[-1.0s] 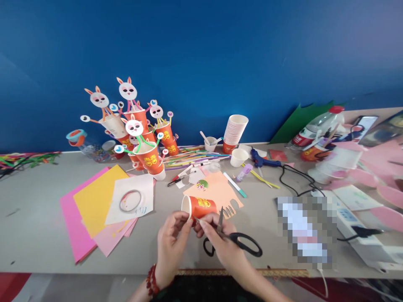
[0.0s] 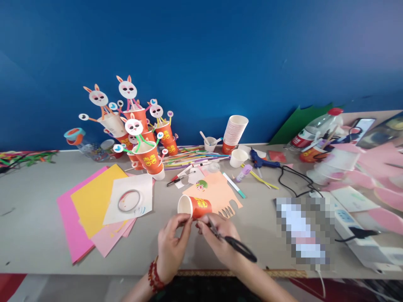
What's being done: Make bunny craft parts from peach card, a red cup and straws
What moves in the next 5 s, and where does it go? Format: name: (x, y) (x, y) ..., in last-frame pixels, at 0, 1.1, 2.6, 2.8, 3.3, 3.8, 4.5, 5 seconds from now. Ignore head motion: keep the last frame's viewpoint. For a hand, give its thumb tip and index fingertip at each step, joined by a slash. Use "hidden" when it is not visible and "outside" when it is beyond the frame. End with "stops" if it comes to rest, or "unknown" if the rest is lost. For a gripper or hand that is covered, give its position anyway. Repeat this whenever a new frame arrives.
red paper cup: (195, 207) (199, 203) (190, 188) (187, 189) (187, 196) (180, 202) (179, 217) (180, 222)
black-handled scissors: (220, 237) (219, 239) (216, 235) (217, 220) (220, 221) (220, 237) (221, 225) (219, 232)
left hand: (189, 221)/(190, 219) (191, 217)/(192, 216) (189, 209)/(190, 206) (189, 209)/(190, 207) (182, 210)/(164, 184) (189, 221)/(185, 188) (194, 247)/(184, 195) (183, 216)/(193, 191)
right hand: (200, 223)/(200, 232) (200, 220)/(201, 227) (202, 211)/(197, 220) (198, 208)/(199, 218) (202, 213)/(205, 224) (201, 219)/(203, 227) (201, 212)/(203, 229) (200, 220)/(206, 235)

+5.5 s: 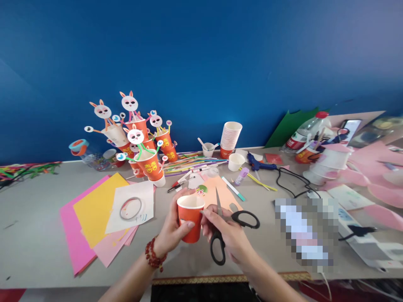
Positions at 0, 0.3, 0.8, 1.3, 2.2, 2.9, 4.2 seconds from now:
red paper cup: (191, 218) (189, 222) (185, 223) (180, 215) (185, 214) (185, 215) (179, 219)
black-handled scissors: (222, 220) (222, 229) (223, 232) (222, 223) (223, 237) (216, 232) (215, 231)
left hand: (192, 220)/(186, 190) (191, 214)/(192, 191) (179, 209)/(195, 196) (186, 233)/(182, 195) (186, 200)/(196, 203) (185, 202)/(196, 204) (190, 234)/(177, 202)
right hand: (206, 208)/(205, 224) (204, 216)/(211, 231) (205, 218)/(209, 229) (203, 212)/(206, 229) (206, 236)/(216, 239) (207, 230)/(215, 241) (207, 225)/(215, 239)

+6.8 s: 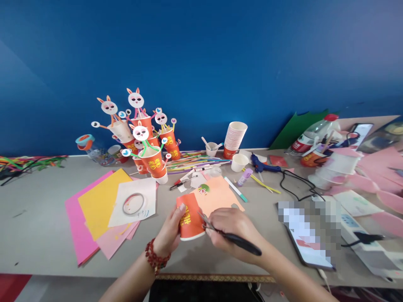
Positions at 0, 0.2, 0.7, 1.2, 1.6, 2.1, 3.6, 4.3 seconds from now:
black-handled scissors: (219, 232) (229, 229) (231, 232) (226, 238) (220, 248) (225, 254) (224, 232) (220, 235)
left hand: (187, 203)/(197, 207) (187, 207)/(191, 205) (179, 203)/(196, 205) (182, 207)/(196, 209) (195, 204)/(202, 207) (196, 203)/(204, 210) (178, 231)/(181, 201) (188, 231)/(192, 203)
right hand: (210, 227)/(216, 241) (223, 226)/(234, 242) (221, 231)/(226, 247) (217, 237)/(229, 254) (211, 237)/(213, 245) (210, 238)/(215, 242) (217, 230)/(218, 245) (211, 232)/(228, 243)

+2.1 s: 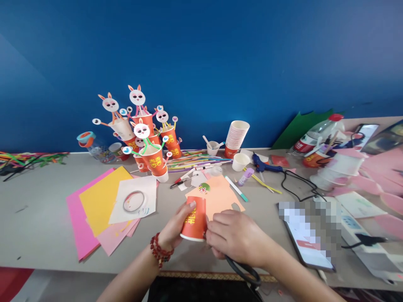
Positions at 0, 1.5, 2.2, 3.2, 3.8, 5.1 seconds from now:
red paper cup: (195, 219) (186, 216) (189, 219) (185, 210) (187, 211) (187, 214)
black-handled scissors: (225, 253) (224, 232) (220, 235) (237, 219) (225, 217) (224, 217)
left hand: (196, 202)/(204, 209) (178, 230)/(182, 199) (188, 229)/(192, 202) (173, 211)/(185, 193) (177, 229)/(175, 198) (175, 231)/(176, 198)
right hand: (210, 237)/(215, 241) (217, 229)/(218, 245) (211, 232)/(228, 243) (228, 211)/(225, 226) (211, 216)/(210, 214) (209, 217)/(211, 220)

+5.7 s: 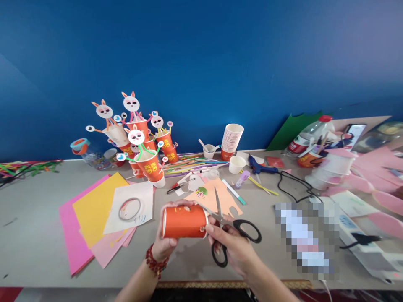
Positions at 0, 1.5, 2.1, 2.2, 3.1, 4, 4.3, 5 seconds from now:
red paper cup: (184, 221) (190, 220) (189, 221) (189, 220) (190, 235) (179, 221) (183, 216) (185, 217)
black-handled scissors: (222, 221) (223, 219) (222, 220) (222, 220) (232, 217) (200, 215) (201, 212) (202, 219)
left hand: (172, 241)/(173, 207) (179, 238)/(176, 202) (177, 239)/(175, 206) (177, 238)/(176, 204) (184, 237)/(201, 210) (168, 223)/(189, 211) (174, 215)/(190, 208) (176, 219)/(193, 211)
right hand: (206, 224)/(207, 228) (206, 222)/(213, 230) (204, 224)/(213, 231) (205, 223)/(214, 231) (217, 217)/(213, 218) (214, 228)/(209, 234) (207, 223)/(206, 223) (209, 235)/(203, 231)

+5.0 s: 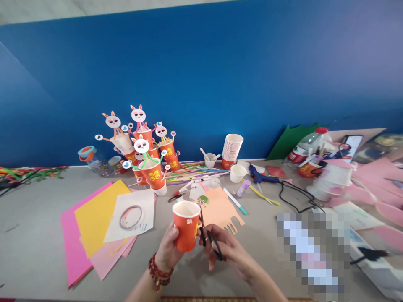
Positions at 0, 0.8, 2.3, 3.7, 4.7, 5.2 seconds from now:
red paper cup: (186, 226) (182, 219) (186, 217) stops
left hand: (178, 226)/(195, 219) (178, 222)/(182, 206) (180, 222)/(185, 209) (185, 225)/(183, 217) (187, 224)/(190, 218) (180, 220)/(190, 212)
right hand: (210, 244)/(204, 241) (212, 238)/(216, 237) (207, 240)/(215, 244) (207, 240)/(217, 245) (215, 232)/(219, 240) (207, 241)/(219, 245)

